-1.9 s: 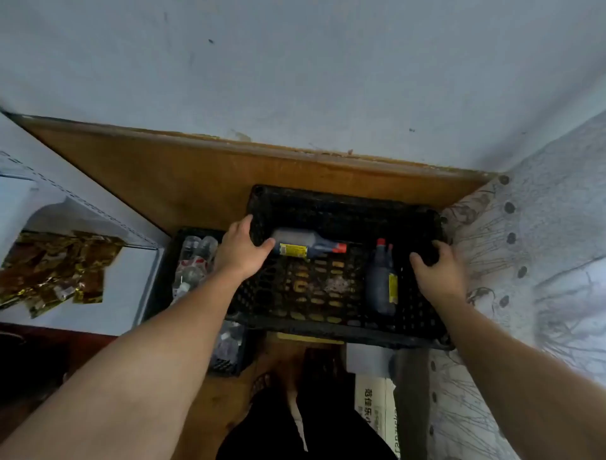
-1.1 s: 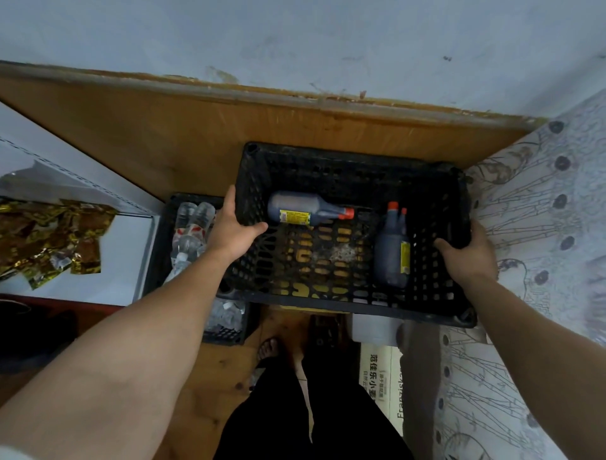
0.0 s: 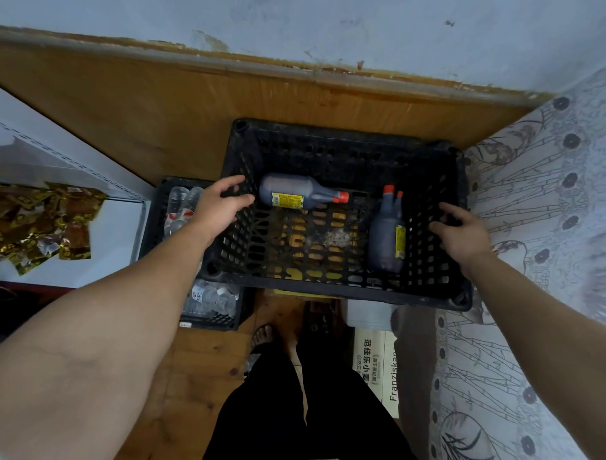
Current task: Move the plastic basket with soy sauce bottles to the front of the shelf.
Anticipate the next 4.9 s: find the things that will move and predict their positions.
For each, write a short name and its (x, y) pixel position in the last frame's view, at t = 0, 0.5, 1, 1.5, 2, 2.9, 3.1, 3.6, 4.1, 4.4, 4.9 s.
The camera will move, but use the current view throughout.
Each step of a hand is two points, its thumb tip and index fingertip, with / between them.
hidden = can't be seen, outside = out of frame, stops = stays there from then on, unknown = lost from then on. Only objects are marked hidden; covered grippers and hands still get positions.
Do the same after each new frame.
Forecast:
black plastic basket: (339, 216) (294, 236) (185, 297) (76, 457) outside outside outside outside outside outside hidden
left hand: (252, 194)/(245, 176) (175, 217)/(167, 198) outside outside outside outside outside outside unknown
right hand: (429, 222)/(437, 204) (406, 216)/(412, 194) (299, 222)/(299, 193) (135, 293)/(116, 273) outside outside outside outside outside unknown

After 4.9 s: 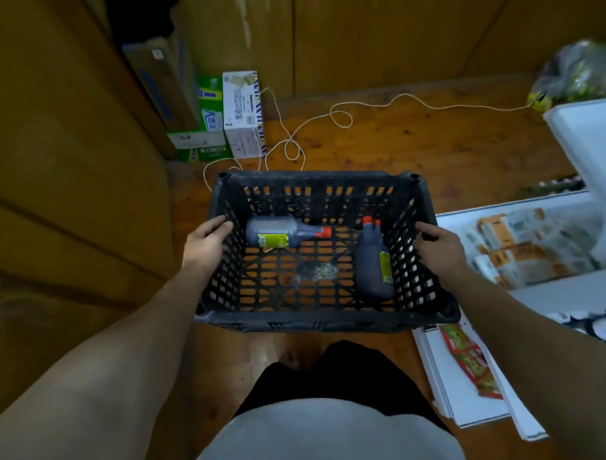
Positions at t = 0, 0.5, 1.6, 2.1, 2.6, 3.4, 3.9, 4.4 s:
black plastic basket: (324, 250) (341, 141) (427, 34) (487, 22) (538, 37) (548, 83) (518, 124) (498, 164)
left hand: (228, 220)/(226, 215) (268, 109)/(264, 109) outside outside (548, 0)/(549, 7) (587, 71)/(588, 79) (560, 118)/(559, 126) (537, 159)/(537, 164)
right hand: (414, 237)/(415, 223) (414, 139)/(416, 131) (478, 54)/(484, 54) (529, 48)/(538, 52) (548, 72)/(557, 79) (516, 103)/(519, 115) (483, 138)/(483, 148) (463, 172)/(463, 181)

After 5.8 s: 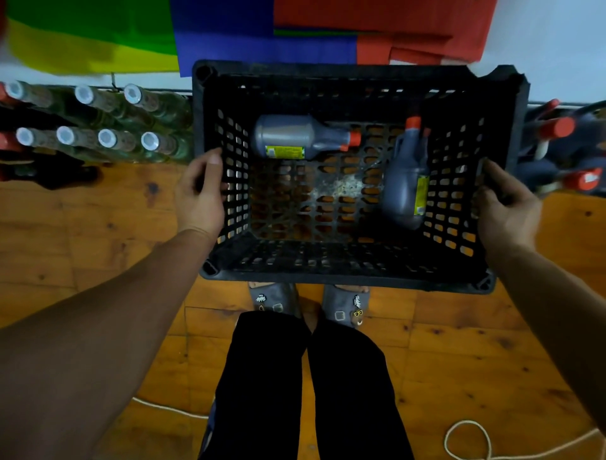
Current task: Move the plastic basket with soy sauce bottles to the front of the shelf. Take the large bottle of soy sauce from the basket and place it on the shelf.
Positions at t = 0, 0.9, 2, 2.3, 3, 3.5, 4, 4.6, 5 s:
black plastic basket: (355, 176) (337, 138) stops
large red-capped soy sauce bottle: (297, 138) (297, 138) (312, 158) (313, 165) hidden hidden hidden hidden hidden
large red-capped soy sauce bottle: (406, 181) (406, 181) (403, 181) (412, 192) hidden hidden hidden hidden hidden
left hand: (216, 154)/(224, 149) (284, 210)/(275, 160) (308, 181)/(294, 135) (329, 187)/(299, 147) unknown
right hand: (484, 185)/(488, 158) (442, 199)/(461, 166) (382, 188)/(400, 198) (380, 203)/(412, 199) unknown

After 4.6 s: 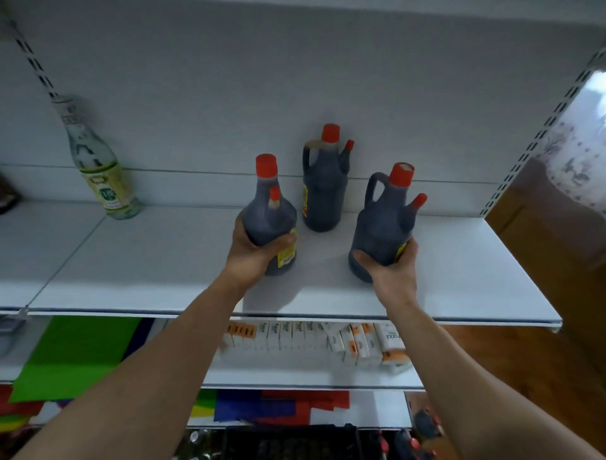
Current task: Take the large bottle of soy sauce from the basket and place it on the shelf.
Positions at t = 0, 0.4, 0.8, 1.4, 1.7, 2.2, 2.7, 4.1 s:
large red-capped soy sauce bottle: (270, 224) (272, 198) (278, 188) (282, 184) stops
large red-capped soy sauce bottle: (383, 230) (378, 201) (375, 190) (370, 185) stops
left hand: (290, 240)/(265, 214) (286, 213)/(262, 199) (293, 202)/(266, 189) (295, 198)/(276, 188) (287, 209)/(272, 212) (337, 315)/(339, 321) outside outside
right hand: (356, 252)/(396, 230) (354, 223)/(391, 202) (352, 211)/(385, 194) (349, 208)/(380, 189) (358, 220)/(380, 202) (377, 262)/(377, 263) (421, 400)/(422, 399) outside

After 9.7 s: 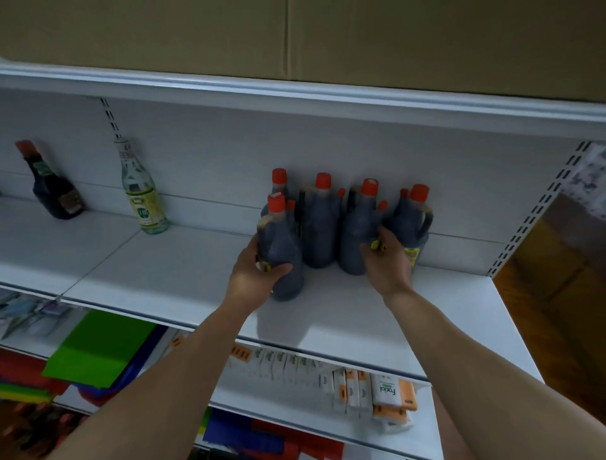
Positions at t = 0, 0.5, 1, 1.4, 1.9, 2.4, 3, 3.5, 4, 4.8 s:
soy sauce bottle with sticker on cap: (281, 253) (269, 246) stops
left hand: (288, 265)/(263, 232) (277, 260)/(253, 227) (273, 299)/(271, 302) (336, 429)/(322, 437) outside outside outside outside outside (427, 459)/(414, 451)
right hand: (366, 239)/(369, 231) (365, 244)/(373, 232) (355, 264)/(356, 257) (369, 331)/(369, 326) (455, 447)/(447, 440) outside outside outside outside outside

